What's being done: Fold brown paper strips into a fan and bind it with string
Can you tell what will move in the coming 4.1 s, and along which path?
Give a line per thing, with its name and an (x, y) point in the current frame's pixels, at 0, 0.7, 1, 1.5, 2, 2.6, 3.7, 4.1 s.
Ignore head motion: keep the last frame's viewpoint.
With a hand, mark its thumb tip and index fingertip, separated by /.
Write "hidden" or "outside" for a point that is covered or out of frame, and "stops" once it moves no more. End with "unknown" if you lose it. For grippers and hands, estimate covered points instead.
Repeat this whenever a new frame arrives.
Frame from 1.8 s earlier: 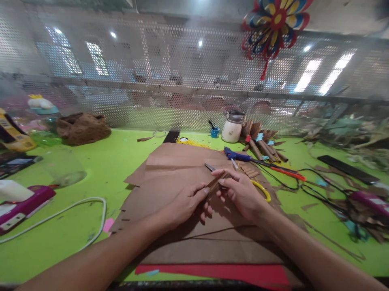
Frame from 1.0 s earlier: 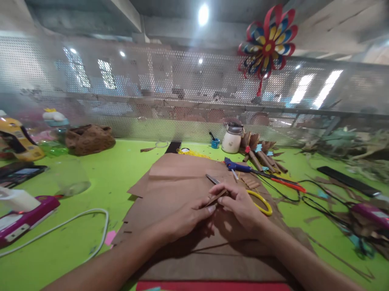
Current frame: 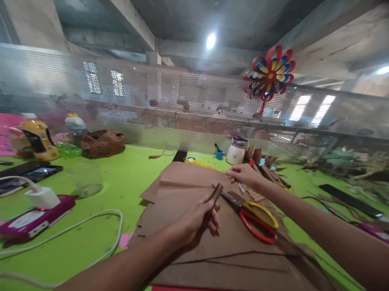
left hand: (216, 201)/(219, 207) (211, 197)/(213, 204) stops

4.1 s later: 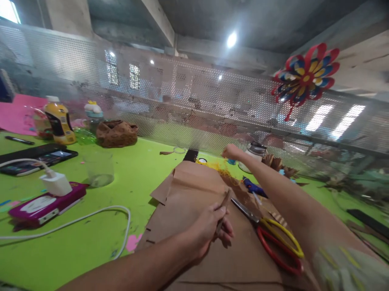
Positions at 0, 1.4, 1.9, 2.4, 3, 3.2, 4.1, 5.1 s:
folded brown paper fan: (223, 209) (224, 210) (224, 210) (223, 208) (211, 185) (210, 184) (216, 178) (150, 143)
yellow string: (219, 166) (224, 170) (229, 171) (234, 172) (236, 186) (232, 191) (297, 203) (250, 219)
left hand: (226, 207)/(228, 213) (227, 207)/(228, 212) (228, 207)/(229, 212) (225, 205)/(229, 210) (214, 185)/(219, 186) (212, 183)/(217, 182) (218, 179)/(223, 180) (152, 141)/(156, 140)

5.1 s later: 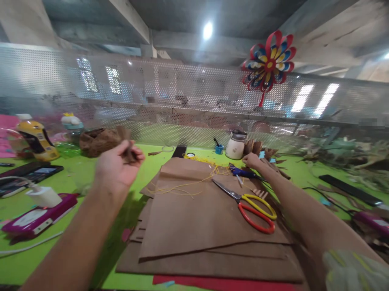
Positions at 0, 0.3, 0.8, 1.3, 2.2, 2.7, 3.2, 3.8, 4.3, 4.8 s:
folded brown paper fan: (127, 146) (173, 148) (173, 148) (181, 159) (175, 166) (179, 169) (185, 172) (184, 161) (201, 176) (200, 182)
yellow string: (185, 187) (185, 187) (192, 198) (198, 199) (206, 197) (219, 187) (211, 187) (207, 186) (216, 194) (212, 189)
left hand: (129, 144)/(131, 143) (176, 148)/(181, 150) (175, 148)/(182, 150) (185, 157)/(189, 158) (179, 166)/(181, 165) (180, 169)/(182, 168) (186, 170)/(188, 171) (187, 168)/(186, 168) (205, 180)/(210, 179) (211, 190)/(207, 191)
right hand: (233, 156)/(232, 152) (210, 160)/(202, 156) (199, 168)/(197, 174) (197, 183)/(200, 186) (226, 191)/(228, 200) (271, 157)/(275, 166) unknown

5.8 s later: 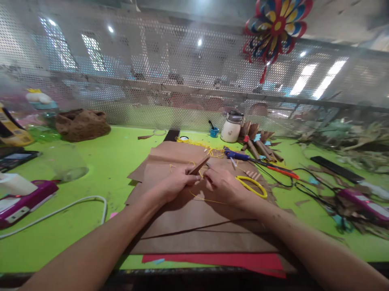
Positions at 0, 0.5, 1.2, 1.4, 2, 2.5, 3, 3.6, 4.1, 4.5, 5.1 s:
yellow string: (202, 192) (203, 190) (203, 191) (204, 190) (206, 196) (199, 195) (201, 197) (204, 197) (208, 201) (213, 203) (212, 198)
left hand: (203, 181)/(203, 181) (203, 179)/(197, 179) (205, 179)/(193, 181) (205, 178)/(196, 181) (206, 177)/(204, 184) (206, 177)/(200, 181) (208, 180)/(206, 186) (208, 187)/(206, 189) (208, 186)/(212, 182) stops
right hand: (206, 179)/(204, 182) (211, 178)/(210, 183) (213, 172)/(214, 179) (214, 169)/(212, 172) (206, 172)/(204, 175) (199, 184)/(205, 193) (203, 183)/(206, 193) (208, 186)/(207, 190) (211, 188)/(209, 192) (211, 188)/(204, 190) (210, 182)/(203, 184)

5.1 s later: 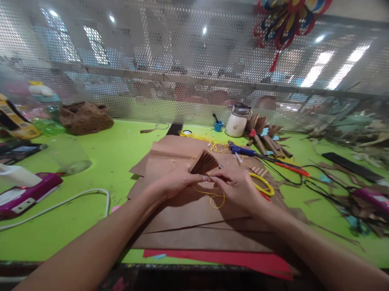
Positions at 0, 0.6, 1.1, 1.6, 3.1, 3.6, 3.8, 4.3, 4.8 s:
yellow string: (215, 195) (214, 193) (215, 190) (216, 191) (214, 194) (214, 187) (214, 186) (212, 184) (205, 182)
left hand: (211, 180)/(216, 175) (211, 178)/(215, 173) (209, 174)/(207, 176) (209, 176)/(203, 180) (211, 181)/(209, 180) (209, 177)/(205, 175) (209, 176)/(204, 177) (206, 164)/(203, 178) (203, 160)/(204, 180)
right hand: (213, 178)/(206, 180) (218, 174)/(214, 179) (222, 163)/(224, 167) unknown

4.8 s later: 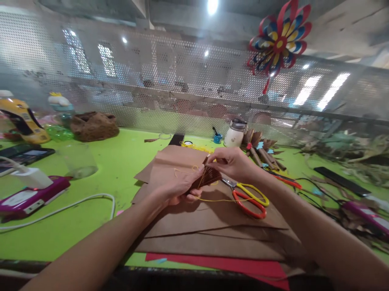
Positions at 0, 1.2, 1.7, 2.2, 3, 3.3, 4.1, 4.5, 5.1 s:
folded brown paper fan: (203, 178) (202, 173) (201, 173) (206, 182) (222, 171) (223, 169) (223, 176) (222, 169) (202, 152)
yellow string: (206, 188) (204, 192) (208, 192) (211, 196) (213, 199) (213, 200) (213, 204) (214, 203) (202, 173)
left hand: (205, 169)/(205, 187) (200, 165)/(208, 183) (201, 164)/(207, 181) (209, 172)/(214, 194) (214, 186)/(215, 187) (215, 187)/(218, 183) (218, 186)/(226, 203) (217, 184)/(222, 199) (203, 166)/(211, 167)
right hand: (210, 165)/(208, 169) (213, 169)/(207, 172) (208, 160)/(208, 169) (208, 161)/(200, 171) (226, 150)/(220, 158) (228, 148)/(223, 158) (223, 154)/(219, 167) (224, 152)/(214, 164) (206, 181)/(197, 180)

